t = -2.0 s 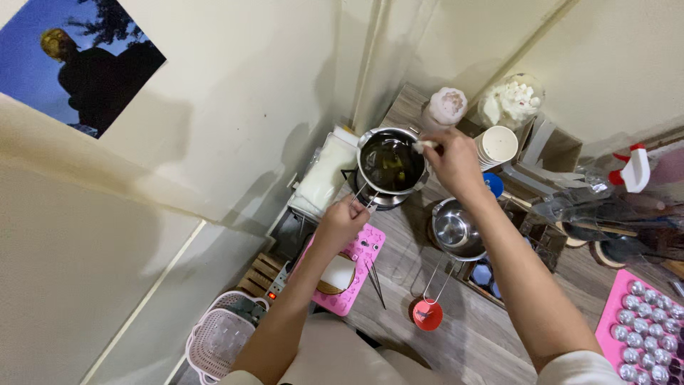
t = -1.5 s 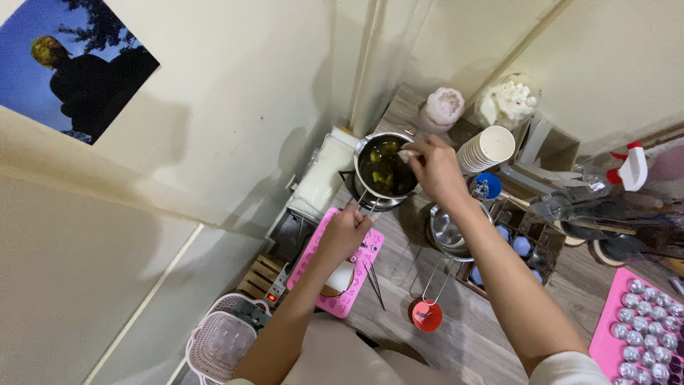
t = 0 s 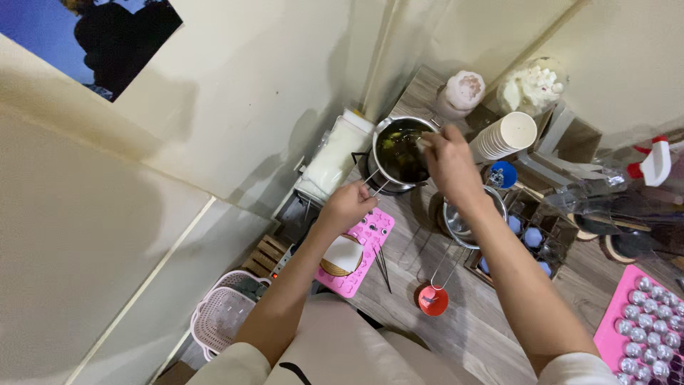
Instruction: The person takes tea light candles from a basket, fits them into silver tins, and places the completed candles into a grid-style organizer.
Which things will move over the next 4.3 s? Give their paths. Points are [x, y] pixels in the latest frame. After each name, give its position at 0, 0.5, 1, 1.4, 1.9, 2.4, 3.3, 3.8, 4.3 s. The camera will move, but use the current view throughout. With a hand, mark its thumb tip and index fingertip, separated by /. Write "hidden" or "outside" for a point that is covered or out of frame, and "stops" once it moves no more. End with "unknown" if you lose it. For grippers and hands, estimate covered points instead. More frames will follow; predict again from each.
gold spoon with white handle: [421, 143] [429, 159] [441, 186] [441, 188] [442, 190] [447, 190] [408, 241] [404, 242] [390, 250]
white folded tissue: [344, 252] [344, 252] [344, 252] [341, 250] [334, 249] [332, 240] [386, 227] [371, 216] [373, 219]
left hand: [376, 201]/[365, 200] [373, 199]/[358, 188] [337, 251]/[308, 228] [337, 263]/[314, 247] [327, 253]/[319, 245] [322, 244]/[308, 233] [333, 225]/[351, 209] [341, 218]/[362, 206] [356, 221]/[361, 207]
right hand: [426, 149]/[423, 135] [439, 171]/[440, 154] [451, 201]/[450, 183] [452, 199]/[450, 182] [456, 204]/[455, 187] [463, 203]/[461, 190] [439, 263]/[424, 266] [439, 266]/[423, 265] [416, 278]/[410, 268]

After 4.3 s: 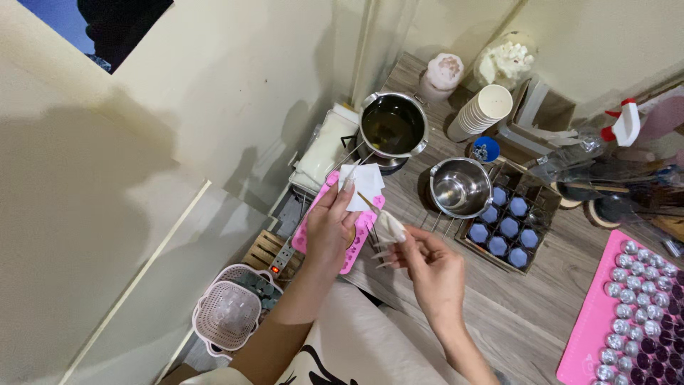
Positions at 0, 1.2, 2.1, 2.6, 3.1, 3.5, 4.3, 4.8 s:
gold spoon with white handle: [381, 214] [377, 225] [390, 211] [379, 221] [397, 217] [402, 220] [449, 247] [478, 269]
white folded tissue: [362, 185] [359, 196] [370, 186] [363, 190] [341, 188] [400, 199] [339, 222] [338, 223]
left hand: [346, 188]/[351, 177] [344, 186]/[356, 187] [346, 190]/[361, 187] [354, 183]/[359, 187] [327, 178]/[340, 181] [386, 205]/[397, 203] [327, 223]/[334, 229] [327, 227]/[319, 212]
right hand: [406, 237]/[401, 230] [393, 248]/[389, 232] [403, 235]/[399, 240] [388, 239]/[389, 237] [410, 242]/[405, 241] [408, 240]/[394, 243] [447, 274]/[437, 275] [476, 292]/[466, 290]

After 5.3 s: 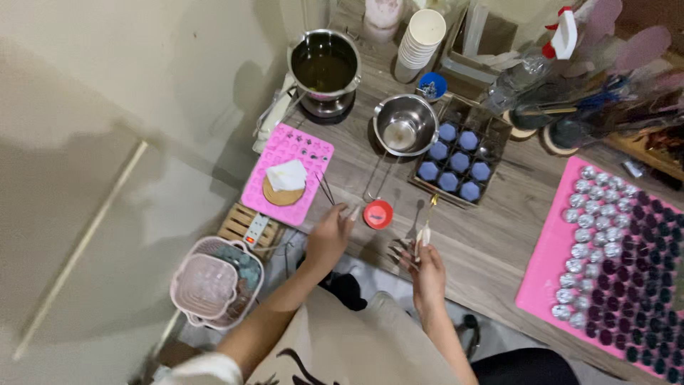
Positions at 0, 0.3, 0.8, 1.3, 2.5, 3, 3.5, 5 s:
gold spoon with white handle: [427, 225] [448, 244] [388, 174] [381, 207] [381, 242] [388, 211] [397, 181] [276, 265]
small red cup: [377, 214] [382, 218] [332, 175] [397, 101] [412, 86] stops
empty steel melting pot: [405, 125] [405, 125] [405, 125] [393, 165] [390, 202] [397, 168] [398, 148] hidden
large pink basket of tea lights: [224, 279] [224, 279] [224, 279] [224, 279] [224, 279] [224, 279] [224, 279] [250, 278]
small pink basket: [205, 286] [205, 286] [205, 286] [205, 286] [205, 286] [205, 286] [205, 286] [238, 286]
left hand: [351, 220]/[344, 206] [370, 217]/[370, 212] [319, 185]/[321, 182] [384, 118]/[384, 116] [400, 109]/[393, 125] [346, 131]/[362, 144] [307, 172]/[318, 176] [224, 304]/[224, 311]
right hand: [423, 246]/[416, 244] [445, 263]/[435, 264] [392, 193]/[379, 191] [383, 228]/[372, 225] [390, 257]/[385, 267] [397, 228]/[390, 236] [397, 206]/[400, 194] [264, 269]/[276, 263]

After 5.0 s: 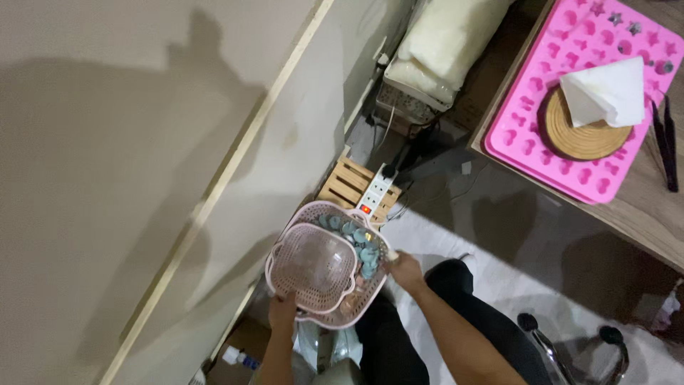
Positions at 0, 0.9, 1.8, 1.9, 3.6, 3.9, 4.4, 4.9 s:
gold spoon with white handle: [391, 256] [529, 369] outside outside hidden outside outside outside
large pink basket of tea lights: [338, 263] [464, 326] outside outside outside outside outside outside
small pink basket: [312, 267] [379, 315] outside outside [355, 216] stops
left hand: [293, 290]/[286, 297] [356, 292]/[354, 282] outside outside [346, 239]/[334, 242] [404, 237]/[388, 236] [524, 257]/[502, 242] outside
right hand: [375, 258]/[387, 251] [500, 376]/[487, 382] outside outside outside outside outside outside

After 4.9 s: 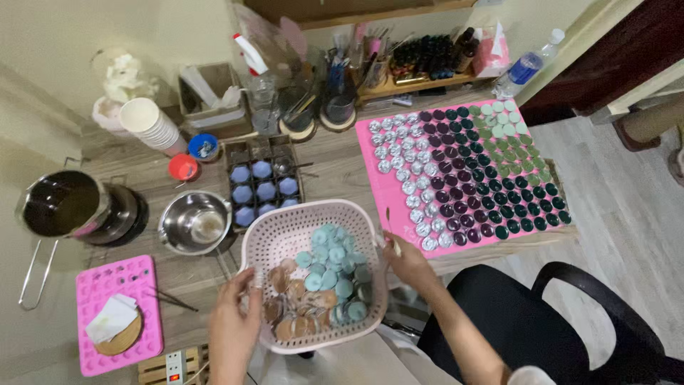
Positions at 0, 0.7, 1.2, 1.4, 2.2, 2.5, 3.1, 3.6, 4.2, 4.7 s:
gold spoon with white handle: [392, 237] [404, 246] [397, 242] [396, 244] [395, 241] [391, 241] [388, 239] [381, 250] [384, 244] [384, 252]
left hand: [258, 284]/[252, 266] [263, 256]/[243, 240] [253, 266]/[239, 261] [255, 267]/[240, 263] [254, 265]/[240, 262] [251, 265]/[240, 261] [250, 266]/[230, 258] [290, 264]/[265, 235] [279, 258]/[256, 235] [278, 267]/[264, 242]
right hand: [386, 251]/[386, 235] [393, 254]/[391, 244] [389, 251]/[391, 252] [390, 251]/[392, 252] [388, 248]/[391, 249] [384, 245]/[388, 245] [383, 243]/[389, 238] [379, 254]/[383, 224] stops

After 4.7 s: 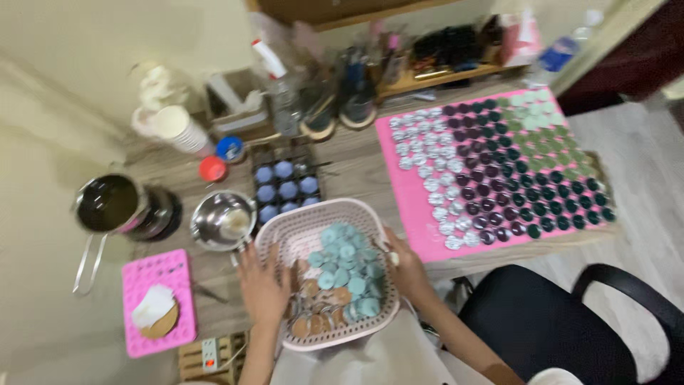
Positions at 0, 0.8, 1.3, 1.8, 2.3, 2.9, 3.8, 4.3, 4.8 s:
gold spoon with white handle: [390, 255] [390, 253] [392, 246] [390, 234] [374, 258] [393, 256] [301, 261] [280, 259] [269, 259]
silver tea light tin: hidden hidden hidden hidden hidden hidden [291, 267] [266, 260] [257, 257]
light blue wax tea light: hidden hidden hidden hidden hidden hidden [291, 270] [262, 262] [251, 260]
left hand: [285, 266]/[272, 242] [283, 267]/[272, 242] [285, 273]/[265, 252] [272, 282]/[259, 268] [283, 293]/[273, 274] [315, 267]/[298, 256] [287, 263]/[293, 254] [258, 262]/[272, 252] [247, 259]/[262, 249]
right hand: [387, 256]/[388, 226] [385, 257]/[385, 223] [388, 248]/[393, 220] [383, 238]/[383, 228] [367, 262]/[368, 256] [385, 261]/[385, 252] [297, 265]/[308, 262] [275, 262]/[281, 266] [262, 258]/[270, 260]

